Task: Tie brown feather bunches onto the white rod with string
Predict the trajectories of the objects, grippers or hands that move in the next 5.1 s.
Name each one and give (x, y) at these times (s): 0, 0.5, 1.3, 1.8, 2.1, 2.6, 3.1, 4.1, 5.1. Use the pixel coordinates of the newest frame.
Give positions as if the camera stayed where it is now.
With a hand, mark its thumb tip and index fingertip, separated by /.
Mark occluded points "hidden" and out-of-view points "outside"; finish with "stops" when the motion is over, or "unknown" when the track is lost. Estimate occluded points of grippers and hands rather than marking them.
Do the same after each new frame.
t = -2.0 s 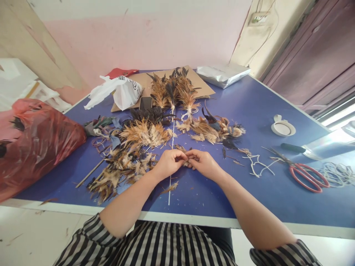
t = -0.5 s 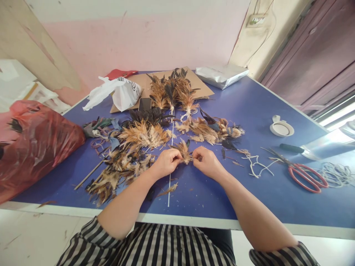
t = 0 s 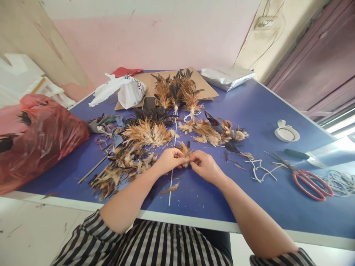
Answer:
small brown feather bunch: (185, 152) (156, 131) hidden hidden hidden hidden hidden hidden hidden
short white string: hidden hidden hidden hidden hidden hidden (254, 161) (192, 152) (183, 149)
left hand: (189, 160)/(185, 159) (157, 138)/(155, 137) (186, 150)/(183, 155) (204, 162)/(201, 165) (178, 140)/(177, 144) (166, 134)/(167, 137) (183, 148)/(181, 150) (189, 154)/(192, 153) (182, 148)/(184, 147)
right hand: (194, 163)/(192, 164) (195, 158)/(194, 156) (232, 142)/(230, 143) (218, 143)/(217, 144) (219, 144)/(218, 141) (265, 147)/(264, 146) (261, 162)/(264, 164) (194, 153)/(196, 155) (191, 161)/(184, 158)

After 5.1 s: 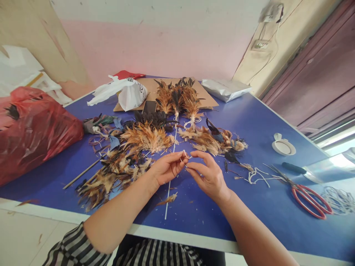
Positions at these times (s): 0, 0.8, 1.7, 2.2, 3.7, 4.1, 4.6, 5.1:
short white string: (184, 156) (191, 160) (192, 161) (191, 160) (194, 161) (193, 162) (191, 159) (191, 159)
left hand: (182, 155)/(185, 154) (194, 164)/(193, 164) (193, 163)/(192, 164) (191, 160)/(190, 162) (193, 163)/(194, 168) (194, 162)/(195, 165) (190, 158)/(190, 164) (190, 158)/(190, 163)
right hand: (192, 170)/(185, 166) (197, 163)/(195, 162) (196, 163)/(193, 163) (196, 162)/(194, 162) (202, 156)/(202, 153) (196, 160)/(195, 161) stops

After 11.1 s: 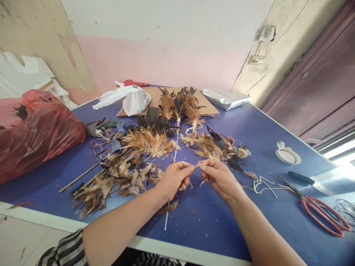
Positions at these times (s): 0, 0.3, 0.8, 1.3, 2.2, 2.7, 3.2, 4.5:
short white string: (192, 168) (193, 167) (193, 167) (194, 173) (200, 215) stops
thin white thread: hidden (207, 162) (200, 164) (234, 155) (232, 182) (228, 183) (226, 191) (209, 202)
left hand: (194, 166)/(192, 170) (194, 167)/(191, 170) (194, 166)/(193, 169) (198, 173)/(195, 176) (187, 211)/(185, 200) (173, 174)/(173, 174) (179, 172)/(180, 175) (191, 167)/(194, 166)
right hand: (200, 166)/(202, 170) (218, 156)/(217, 157) (204, 163)/(202, 164) (245, 147)/(250, 154) (236, 161)/(235, 163) (233, 165)/(233, 167) (220, 175)/(220, 177) (219, 153)/(220, 152)

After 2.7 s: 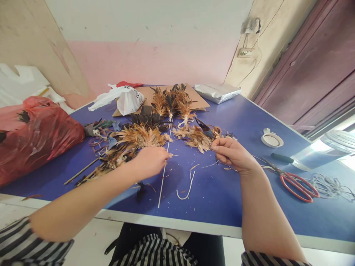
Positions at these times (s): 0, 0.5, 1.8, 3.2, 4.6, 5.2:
thin white thread: (211, 164) (210, 172) (196, 184) stops
fluffy tan feather bunch: hidden hidden (200, 140) (208, 139) (188, 139) (187, 140)
left hand: (164, 161)/(164, 162) (171, 161)/(172, 164) (181, 155)/(184, 155) unknown
right hand: (213, 147)/(214, 150) (204, 158)/(205, 160) (208, 142)/(210, 142) (211, 140)/(213, 140) (194, 140)/(193, 144) (188, 141)/(190, 145)

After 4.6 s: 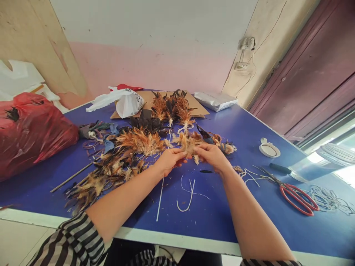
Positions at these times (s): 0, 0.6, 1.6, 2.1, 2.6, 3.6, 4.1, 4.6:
fluffy tan feather bunch: (189, 146) (188, 147) (185, 146) (183, 146) (182, 147) (186, 151) stops
left hand: (189, 153)/(190, 154) (185, 152)/(189, 157) (184, 154)/(185, 155) (186, 156)/(186, 157) (186, 158)/(186, 160) (188, 161)/(189, 166) (185, 157)/(188, 160) (186, 162)/(186, 163)
right hand: (195, 148)/(194, 151) (190, 149)/(191, 152) (187, 152)/(189, 155) (185, 153)/(188, 155) (185, 154)/(186, 156) (183, 157)/(188, 162) (186, 153)/(188, 157) (183, 156)/(186, 160)

